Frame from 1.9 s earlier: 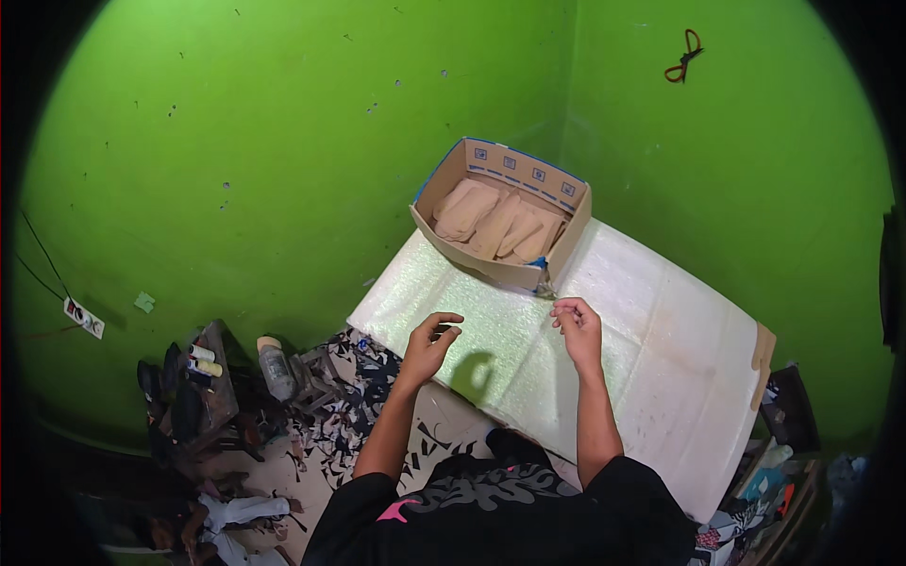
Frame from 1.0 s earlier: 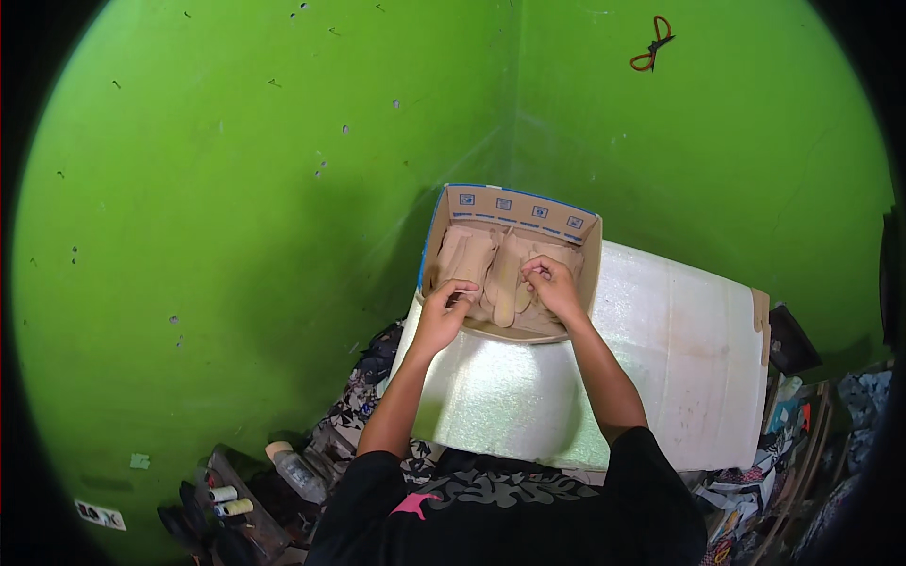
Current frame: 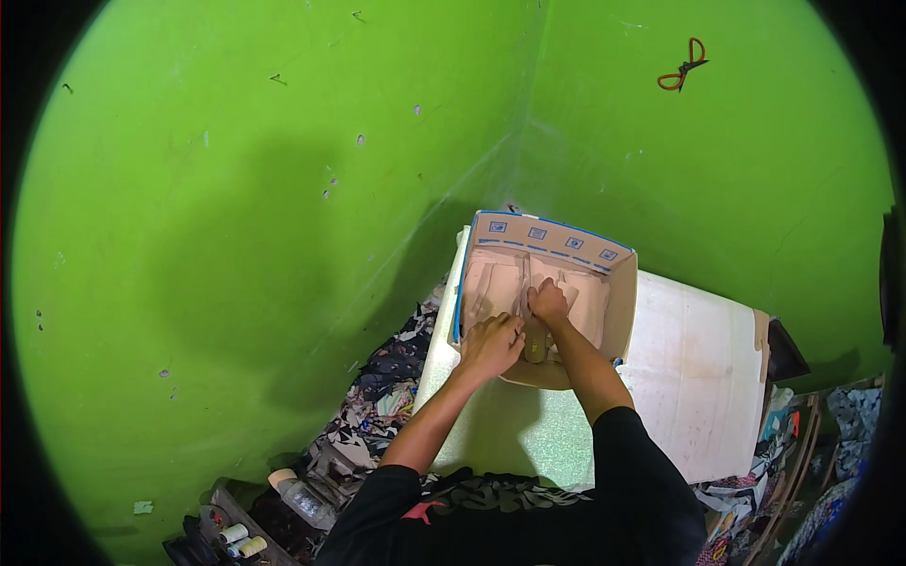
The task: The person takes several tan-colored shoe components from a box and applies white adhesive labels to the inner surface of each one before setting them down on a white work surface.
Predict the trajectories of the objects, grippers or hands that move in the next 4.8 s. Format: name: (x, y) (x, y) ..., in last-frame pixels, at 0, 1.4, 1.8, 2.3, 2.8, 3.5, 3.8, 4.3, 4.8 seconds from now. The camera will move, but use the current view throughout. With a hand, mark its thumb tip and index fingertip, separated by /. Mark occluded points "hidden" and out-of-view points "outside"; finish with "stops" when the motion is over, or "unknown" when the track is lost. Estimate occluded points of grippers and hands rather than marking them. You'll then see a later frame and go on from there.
tan shoe insole: (537, 333) (628, 413) (691, 488) (717, 499) (734, 449) (747, 402) (758, 382) (758, 358) (757, 356)
left hand: (521, 335)/(516, 328) (617, 395)/(619, 391) (684, 475)/(684, 468) (712, 480)/(716, 467) (723, 432)/(727, 426) (736, 398)/(738, 383) (745, 376)/(745, 367) (744, 356)/(743, 348) (741, 352)/(740, 345)
right hand: (531, 290)/(543, 291) (610, 434)/(618, 421) (670, 497)/(677, 491) (694, 508)/(699, 505) (712, 464)/(716, 460) (733, 406)/(734, 401) (746, 388)/(747, 383) (749, 366)/(752, 360) (748, 361)/(751, 356)

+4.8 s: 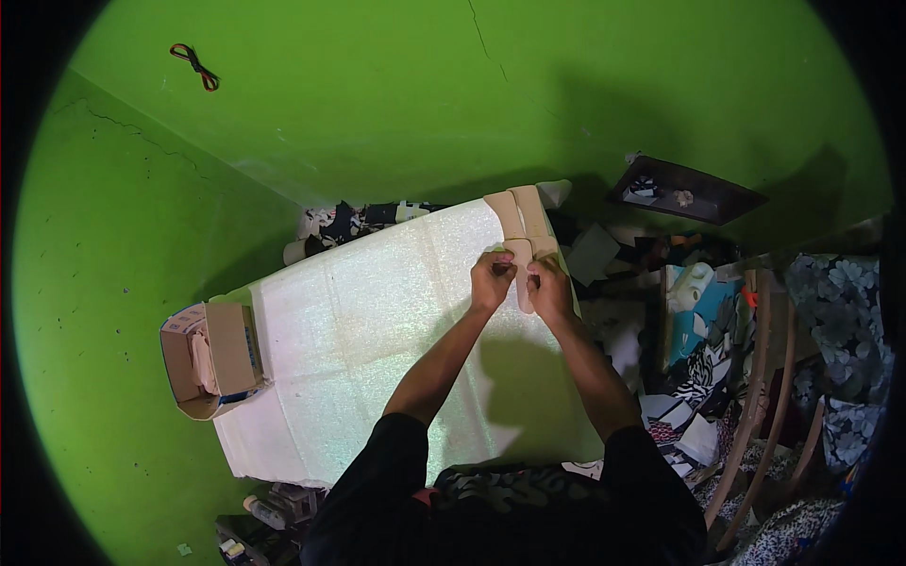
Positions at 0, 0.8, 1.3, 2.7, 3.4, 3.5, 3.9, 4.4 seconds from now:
left hand: (515, 266)/(510, 256) (520, 276)/(515, 256) (519, 285)/(513, 259) (240, 449)/(235, 442) (194, 390)/(194, 384) (194, 386)/(194, 380) (210, 379)/(211, 373) (208, 378)/(209, 372)
right hand: (533, 277)/(533, 268) (536, 285)/(535, 273) (535, 294)/(535, 282) (300, 415)/(296, 409) (219, 373)/(217, 369) (216, 370)/(214, 367) (242, 360)/(246, 356) (255, 358)/(258, 343)

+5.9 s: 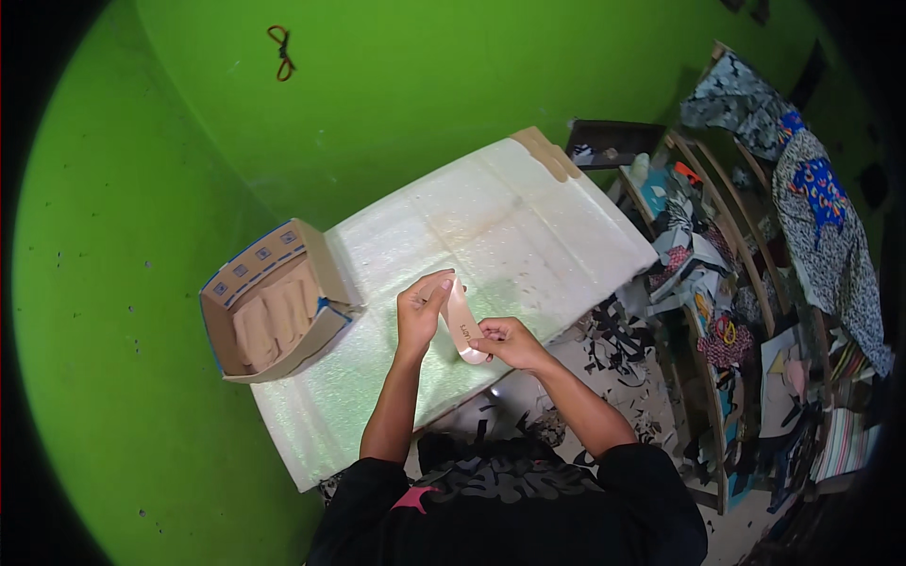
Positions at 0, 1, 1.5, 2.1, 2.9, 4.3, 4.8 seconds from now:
tan shoe insole: (462, 320) (560, 248) (586, 220) (593, 191) (582, 186) stops
left hand: (448, 282)/(451, 273) (542, 230)/(542, 224) (568, 210)/(563, 208) (580, 206)/(576, 197) (576, 199)/(571, 192) (571, 216)/(568, 207) (476, 284)/(472, 278)
right hand: (472, 344)/(470, 344) (559, 279)/(556, 281) (582, 237)/(581, 235) (590, 206)/(591, 204) (581, 199)/(581, 197) (595, 195)/(593, 195) (575, 227)/(573, 228)

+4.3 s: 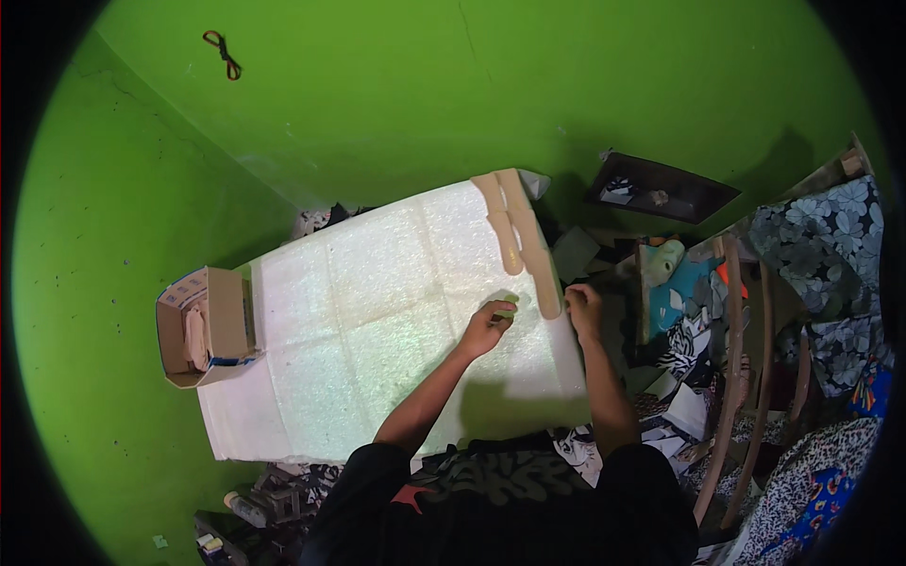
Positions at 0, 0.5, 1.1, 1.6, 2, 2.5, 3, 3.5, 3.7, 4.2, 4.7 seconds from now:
tan shoe insole: hidden hidden (222, 330) (222, 330) (222, 330) (222, 330) (247, 325) (233, 327) (218, 323) (184, 342) (199, 380)
left hand: (508, 321)/(511, 307) (344, 379)/(346, 368) (248, 398)/(247, 387) (197, 373)/(197, 364) (178, 350)/(179, 341) (190, 325)/(192, 318) (209, 323)/(212, 316) (211, 325)/(214, 318) (205, 318)/(208, 312) (170, 334)/(174, 332) (186, 375)/(190, 365)
right hand: (568, 291)/(567, 290) (494, 347)/(494, 345) (351, 351)/(349, 348) (261, 331)/(259, 327) (207, 329)/(207, 323) (211, 317)/(211, 313) (242, 315)/(247, 308) (240, 320)/(244, 315) (219, 321)/(219, 314) (193, 355)/(194, 348) (191, 358)/(195, 356)

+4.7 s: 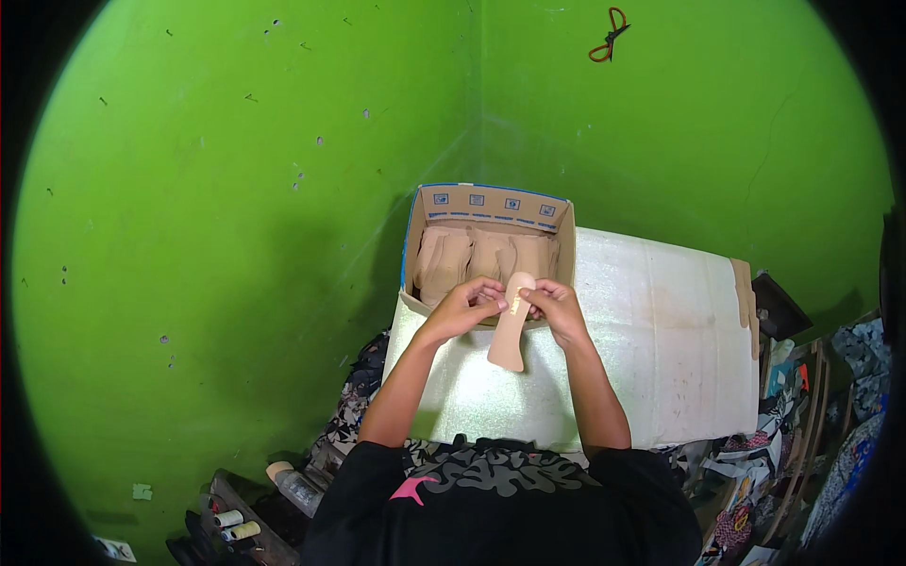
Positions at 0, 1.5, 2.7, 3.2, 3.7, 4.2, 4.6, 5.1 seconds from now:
tan shoe insole: (512, 321) (574, 361) (701, 437) (728, 394) (732, 359) (738, 353) (735, 344) (739, 338)
left hand: (506, 307)/(504, 296) (576, 329)/(573, 337) (699, 406)/(698, 404) (725, 376)/(721, 377) (727, 350)/(723, 351) (735, 345)/(731, 347) (725, 335)/(721, 337) (729, 330)/(722, 329)
right hand: (526, 289)/(526, 289) (563, 384)/(561, 378) (692, 463)/(692, 457) (719, 419)/(717, 418) (726, 384)/(724, 385) (733, 366)/(732, 364) (735, 356)/(736, 354) (737, 350)/(741, 347)

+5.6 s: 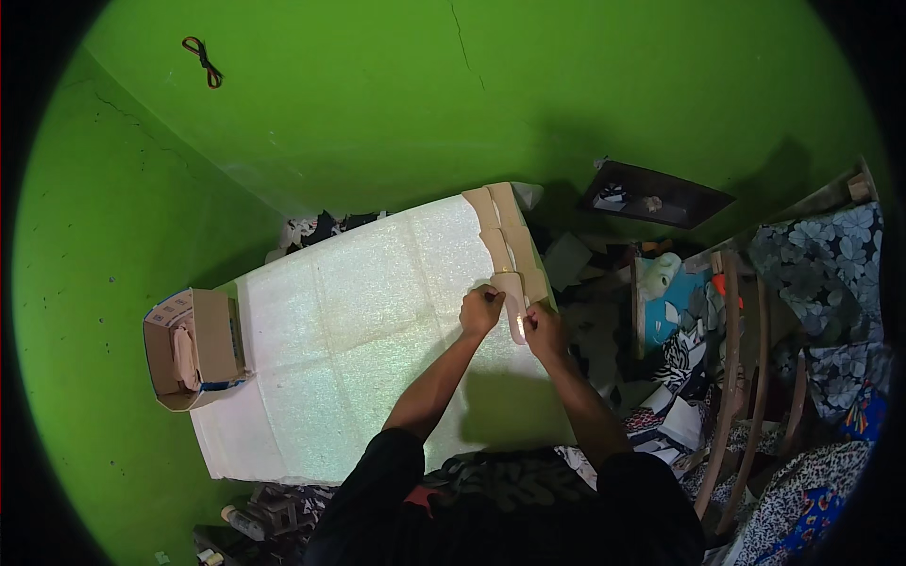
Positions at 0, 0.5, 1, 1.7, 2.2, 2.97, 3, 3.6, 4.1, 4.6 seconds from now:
tan shoe insole: hidden hidden hidden (200, 353) (200, 353) (200, 353) (200, 353) (200, 353) (216, 342) (207, 344)
left hand: (503, 294)/(495, 293) (505, 299)/(496, 299) (450, 343)/(449, 339) (286, 403)/(290, 398) (241, 419)/(244, 414) (173, 405)/(175, 400) (170, 403)/(172, 398) (170, 354)/(172, 351) (188, 361)/(191, 356) (187, 362)/(190, 357)
right hand: (525, 319)/(530, 315) (525, 324)/(530, 319) (500, 359)/(501, 355) (370, 405)/(369, 401) (326, 419)/(324, 414) (209, 378)/(209, 376) (203, 377)/(202, 375) (196, 340)/(195, 340) (215, 332)/(217, 324) (225, 339)/(224, 316)

